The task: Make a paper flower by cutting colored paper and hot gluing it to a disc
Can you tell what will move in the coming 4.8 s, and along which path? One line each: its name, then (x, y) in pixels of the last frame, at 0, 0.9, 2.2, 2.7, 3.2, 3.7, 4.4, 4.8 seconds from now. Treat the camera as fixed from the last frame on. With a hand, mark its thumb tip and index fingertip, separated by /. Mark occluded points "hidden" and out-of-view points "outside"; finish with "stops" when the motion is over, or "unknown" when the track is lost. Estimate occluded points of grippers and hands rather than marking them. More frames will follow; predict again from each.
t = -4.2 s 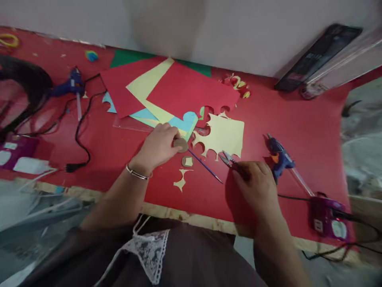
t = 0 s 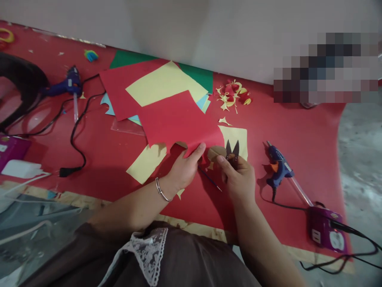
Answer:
small black thread snips: (233, 155) (228, 158) (216, 161) (232, 157) (224, 163) (224, 163) (225, 159) (218, 160)
brown cardboard disc: (217, 154) (208, 152) (203, 145) (205, 148) (210, 155) (210, 155) (203, 146) (203, 145)
left hand: (204, 143)/(207, 147) (208, 150)/(201, 150) (204, 143)/(200, 142) (205, 146)/(204, 144) (209, 155)/(206, 155) (206, 150)/(207, 152) (203, 145)/(201, 144) (202, 145)/(200, 144)
right hand: (218, 156)/(224, 167) (217, 158)/(219, 158) (216, 160)/(211, 170) (221, 159)/(222, 166) (205, 164)/(217, 156) (207, 165)/(219, 155) (223, 162)/(217, 166) (218, 163)/(212, 167)

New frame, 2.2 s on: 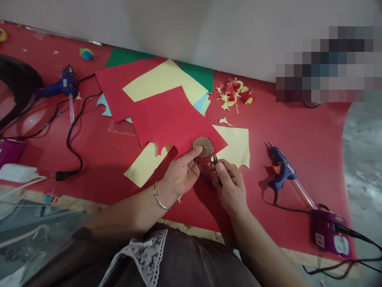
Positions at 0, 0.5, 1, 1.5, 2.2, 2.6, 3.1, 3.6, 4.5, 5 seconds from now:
small black thread snips: (216, 163) (233, 160) (225, 165) (224, 166) (226, 161) (219, 163) (221, 164) (222, 163) (221, 160) (221, 160)
brown cardboard disc: (203, 147) (205, 151) (210, 158) (210, 158) (202, 149) (203, 148) (209, 153) stops
left hand: (204, 145)/(200, 144) (205, 149)/(203, 146) (209, 158)/(206, 157) (206, 153)/(207, 154) (203, 148)/(201, 147) (202, 147)/(200, 146) (208, 152)/(207, 151) (209, 153)/(207, 151) (209, 153)/(202, 148) (207, 153)/(199, 150)
right hand: (216, 163)/(211, 173) (221, 162)/(223, 169) (205, 166)/(218, 158) (208, 168)/(219, 157) (224, 165)/(218, 168) (219, 166)/(212, 170) (220, 166)/(215, 175) (222, 165)/(217, 178) stops

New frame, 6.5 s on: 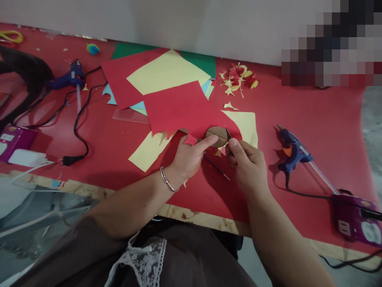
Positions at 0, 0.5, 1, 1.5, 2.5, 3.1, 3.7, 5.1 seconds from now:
small black thread snips: (230, 139) (230, 138) (231, 138) (230, 138) (249, 148) (230, 148) (229, 147) (228, 142)
brown cardboard disc: (217, 136) (217, 136) (218, 137) (217, 139) (206, 136) (208, 136) (209, 137) (214, 141)
red paper sheet with scalloped cutouts: (186, 109) (190, 107) (192, 107) (195, 107) (198, 103) (199, 104) (200, 104) (219, 107)
left hand: (220, 136)/(215, 131) (221, 135)/(217, 133) (222, 136)/(216, 134) (220, 135)/(216, 134) (211, 134)/(198, 140) (215, 134)/(197, 142) (216, 137)/(205, 139) (219, 142)/(205, 142)
right hand: (231, 139)/(231, 159) (230, 138)/(230, 158) (233, 139)/(233, 159) (231, 141)/(231, 158) (252, 139)/(239, 158) (228, 142)/(227, 161) stops

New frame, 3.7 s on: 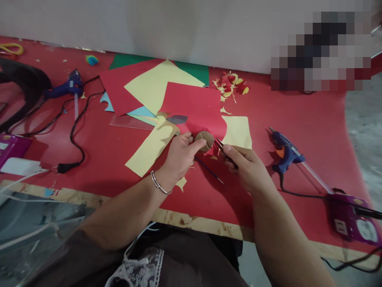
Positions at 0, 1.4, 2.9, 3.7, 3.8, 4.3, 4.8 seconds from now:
brown cardboard disc: (204, 141) (209, 144) (211, 145) (211, 147) stops
red paper sheet with scalloped cutouts: (195, 109) (213, 112) (219, 113) (219, 116) stops
left hand: (211, 140)/(201, 143) (214, 145)/(201, 145) (218, 146)/(205, 135) (217, 147)/(205, 140) (216, 148)/(203, 142) (216, 150)/(209, 143) (218, 150)/(212, 143)

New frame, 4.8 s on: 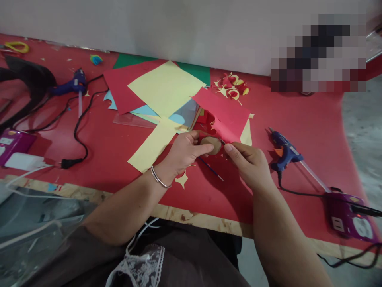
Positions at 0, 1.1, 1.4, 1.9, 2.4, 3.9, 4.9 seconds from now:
small black thread snips: (224, 144) (225, 145) (223, 145) (223, 145) (223, 145) (222, 149) (220, 151)
brown cardboard disc: (211, 146) (212, 145) (211, 146) (211, 146) (211, 146) (207, 151) (204, 154)
red paper sheet with scalloped cutouts: (223, 114) (224, 114) (225, 115) (224, 116) (224, 116) (220, 119) (219, 121)
left hand: (219, 147)/(213, 140) (220, 148)/(212, 145) (220, 148)/(217, 143) (222, 149)/(215, 144) (221, 149)/(212, 146) (214, 156)/(212, 150) (210, 163)/(208, 158)
right hand: (224, 144)/(229, 162) (224, 145)/(230, 162) (223, 146)/(228, 162) (224, 146)/(229, 162) (224, 146)/(230, 163) (220, 150)/(234, 164) (217, 153)/(232, 167)

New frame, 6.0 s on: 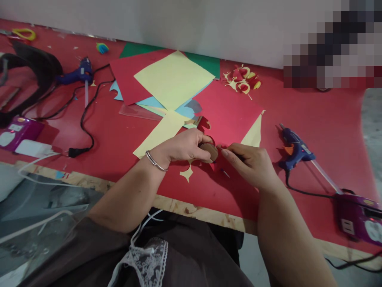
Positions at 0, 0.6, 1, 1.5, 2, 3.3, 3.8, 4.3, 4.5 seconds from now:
small black thread snips: (223, 149) (221, 150) (220, 150) (222, 149) (226, 143) (214, 165) (215, 163) (227, 156) (230, 152)
brown cardboard disc: (208, 152) (206, 153) (206, 154) (206, 153) (210, 143) (196, 165) stops
red paper sheet with scalloped cutouts: (229, 114) (229, 115) (229, 115) (228, 114) (230, 113) (227, 115) (229, 100) (183, 79) hidden
red paper circle: hidden hidden hidden hidden (210, 154) (213, 173) stops
left hand: (209, 161)/(208, 160) (207, 161)/(206, 161) (208, 163)/(206, 161) (209, 163)/(208, 160) (218, 149)/(213, 147) (201, 111)/(194, 96) (202, 99)/(197, 98) (169, 69)/(155, 78) unknown
right hand: (222, 150)/(230, 163) (220, 152)/(227, 162) (220, 152)/(226, 162) (221, 150)/(231, 163) (223, 143)/(228, 156) (220, 169)/(225, 174) (223, 169)/(226, 172) (218, 157)/(230, 166) (221, 153)/(229, 160)

